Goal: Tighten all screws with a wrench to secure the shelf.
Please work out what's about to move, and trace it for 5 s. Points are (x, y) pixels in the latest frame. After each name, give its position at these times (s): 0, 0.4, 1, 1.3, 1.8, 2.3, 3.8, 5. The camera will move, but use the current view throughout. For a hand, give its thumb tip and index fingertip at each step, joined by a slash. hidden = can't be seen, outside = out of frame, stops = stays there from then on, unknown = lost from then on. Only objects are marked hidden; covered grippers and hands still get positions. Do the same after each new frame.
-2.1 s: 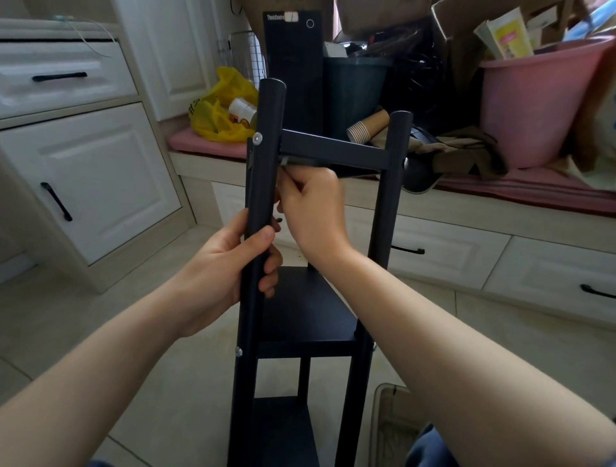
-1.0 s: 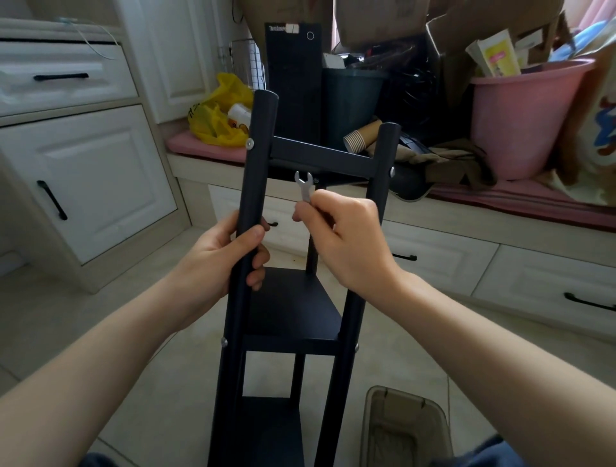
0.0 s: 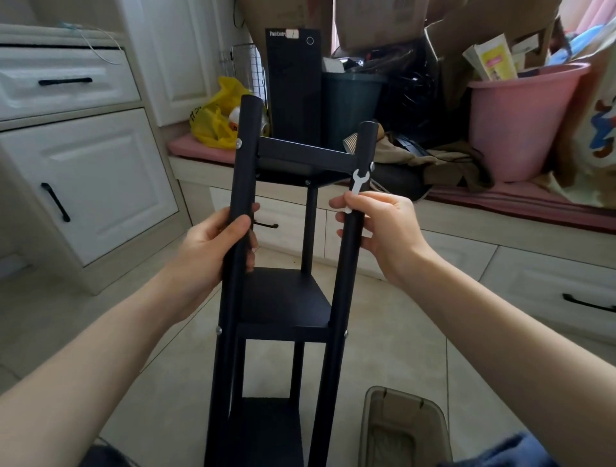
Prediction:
black three-tier metal shelf rack: (284, 303) (259, 297) (279, 295) (277, 300) (278, 305) (299, 304) stops
small silver open-end wrench: (356, 189) (328, 190) (290, 191) (285, 189) (297, 188) (310, 180) (302, 188) hidden
left hand: (246, 218)/(261, 208) (223, 211)/(210, 174) (270, 229)/(286, 237) (281, 241)/(295, 247) (298, 260)/(304, 263) (308, 258)/(312, 265) (289, 253)/(294, 259) (282, 260)/(288, 270)
right hand: (344, 198)/(331, 207) (316, 202)/(304, 208) (277, 200)/(268, 206) (271, 196)/(264, 202) (284, 196)/(276, 201) (297, 187)/(286, 193) (296, 196)/(286, 213) (286, 179)/(272, 185)

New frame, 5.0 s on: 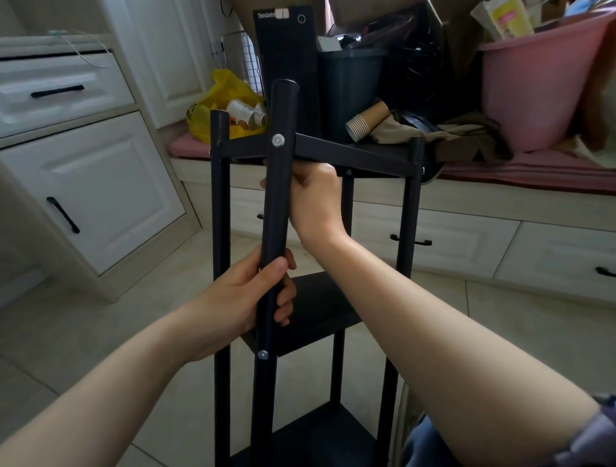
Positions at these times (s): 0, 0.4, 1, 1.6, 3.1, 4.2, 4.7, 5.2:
black three-tier metal shelf rack: (313, 308) (310, 307) (316, 307) (319, 308) (301, 309) (280, 292) (276, 300) (273, 306)
small silver open-end wrench: hidden (299, 167) (301, 166) hidden (283, 172) (308, 289) (298, 327) (281, 330)
left hand: (287, 261)/(293, 272) (286, 258)/(292, 272) (282, 255)/(280, 273) (289, 255)/(286, 272) (287, 358)/(260, 313) (270, 326)/(282, 344) (260, 335)/(269, 349) (260, 332)/(269, 349)
right hand: (285, 171)/(270, 180) (295, 179)/(294, 199) (300, 170)/(292, 193) (297, 173)/(286, 189) (284, 185)/(269, 208) (306, 297)/(292, 311) (293, 335)/(284, 339) (279, 337)/(271, 358)

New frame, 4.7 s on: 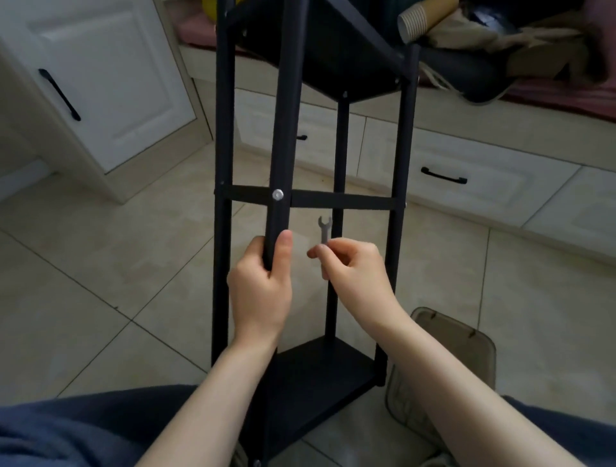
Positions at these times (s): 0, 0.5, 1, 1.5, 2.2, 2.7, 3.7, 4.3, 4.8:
black three-tier metal shelf rack: (308, 198) (304, 204) (311, 213) (323, 214) (343, 223) (339, 222) stops
small silver open-end wrench: (324, 237) (306, 237) (305, 234) (306, 223) (307, 223) (306, 232) hidden (303, 229) (306, 225)
left hand: (287, 232)/(292, 253) (288, 229)/(293, 252) (295, 232)/(303, 252) (282, 233)/(294, 263) (282, 238)/(292, 274) stops
right hand: (318, 244)/(307, 248) (303, 244)/(293, 263) (303, 241)/(296, 264) (301, 229)/(290, 244) (300, 226)/(288, 240) (302, 244)/(296, 262) (294, 229)/(286, 244) (300, 240)/(291, 256) (301, 230)/(297, 258)

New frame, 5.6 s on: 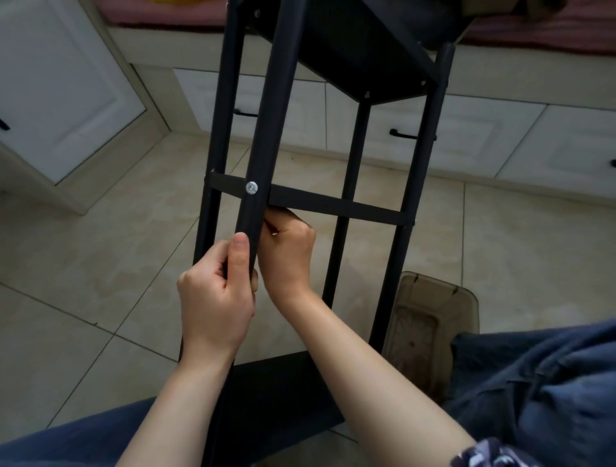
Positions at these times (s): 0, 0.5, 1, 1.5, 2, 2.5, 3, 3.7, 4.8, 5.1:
black three-tier metal shelf rack: (305, 200) (299, 204) (286, 211) (306, 213) (282, 208) (260, 213) (258, 210) (255, 225) (258, 199) (263, 202)
small silver open-end wrench: (276, 220) (284, 226) (407, 158) (411, 186) (374, 152) (337, 86) (281, 99) (176, 146) (247, 234) (250, 225)
left hand: (236, 234)/(254, 276) (257, 239)/(252, 271) (253, 257)/(245, 282) (263, 264)/(245, 292) (187, 248)/(184, 276) (178, 255)/(181, 264) (235, 246)/(195, 205) (272, 262)/(273, 288) (201, 236)/(227, 265) (213, 235)/(237, 261)
right hand: (256, 215)/(252, 227) (281, 236)/(273, 249) (398, 170)/(380, 182) (404, 196)/(396, 204) (373, 162)/(361, 176) (332, 103)/(313, 126) (277, 117)/(260, 138) (185, 166)/(172, 190) (248, 246)/(243, 256) (259, 233)/(240, 244)

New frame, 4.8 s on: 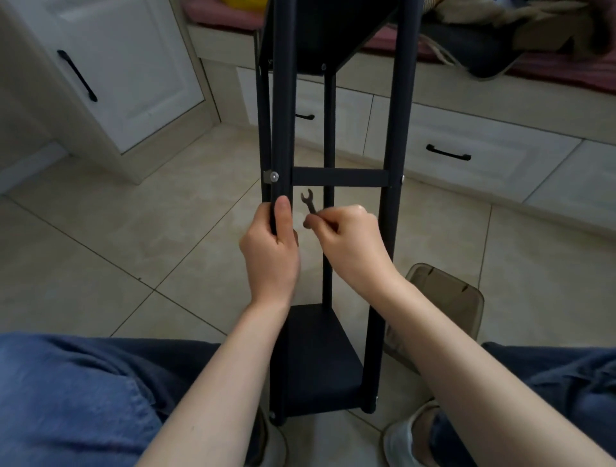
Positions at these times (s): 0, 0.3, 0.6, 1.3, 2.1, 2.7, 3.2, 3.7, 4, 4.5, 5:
black three-tier metal shelf rack: (327, 177) (333, 179) (339, 179) (345, 178) (343, 178) (336, 175) (337, 175) (342, 176) (347, 179) stops
small silver open-end wrench: (311, 205) (314, 198) (317, 194) (310, 189) (314, 197) (309, 191) (302, 189) (303, 187) (309, 199) (321, 195) (313, 192)
left hand: (278, 200)/(293, 226) (291, 198)/(304, 222) (296, 197)/(307, 221) (293, 198)/(307, 222) (286, 197)/(303, 223) (278, 194)/(295, 225) (279, 196)/(298, 221) (284, 196)/(302, 225) (289, 197)/(306, 227) stops
right hand: (312, 214)/(304, 223) (320, 205)/(303, 213) (323, 201)/(307, 209) (306, 197)/(300, 212) (317, 207)/(307, 225) (311, 196)/(302, 216) (302, 194)/(295, 214) (302, 195)/(295, 216) (311, 211)/(306, 234) (323, 202)/(313, 221) (312, 198)/(303, 217)

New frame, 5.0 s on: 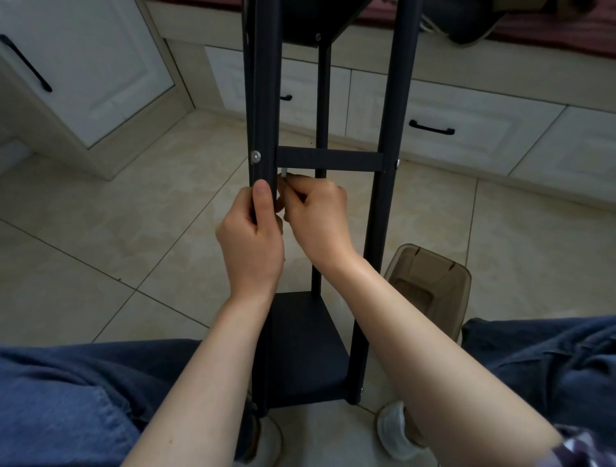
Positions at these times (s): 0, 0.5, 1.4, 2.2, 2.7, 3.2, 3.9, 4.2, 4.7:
black three-tier metal shelf rack: (321, 159) (323, 158) (312, 161) (330, 161) (318, 166) (320, 160) (295, 165) (283, 167) (293, 163)
small silver open-end wrench: (284, 174) (313, 162) (378, 134) (407, 66) (364, 39) (335, 42) (273, 52) (275, 91) (331, 197)
left hand: (257, 182)/(278, 210) (259, 181)/(280, 211) (281, 194)/(274, 219) (288, 183)/(280, 210) (264, 192)/(260, 222) (297, 210)/(269, 172) (306, 211)/(290, 208) (289, 211)/(280, 208) (281, 202)/(278, 202)
right hand: (283, 181)/(275, 203) (278, 174)/(271, 192) (371, 151)/(362, 165) (393, 88)/(380, 97) (358, 70)/(344, 84) (327, 69)/(315, 78) (268, 76)/(260, 84) (274, 112)/(262, 120) (324, 210)/(317, 211)

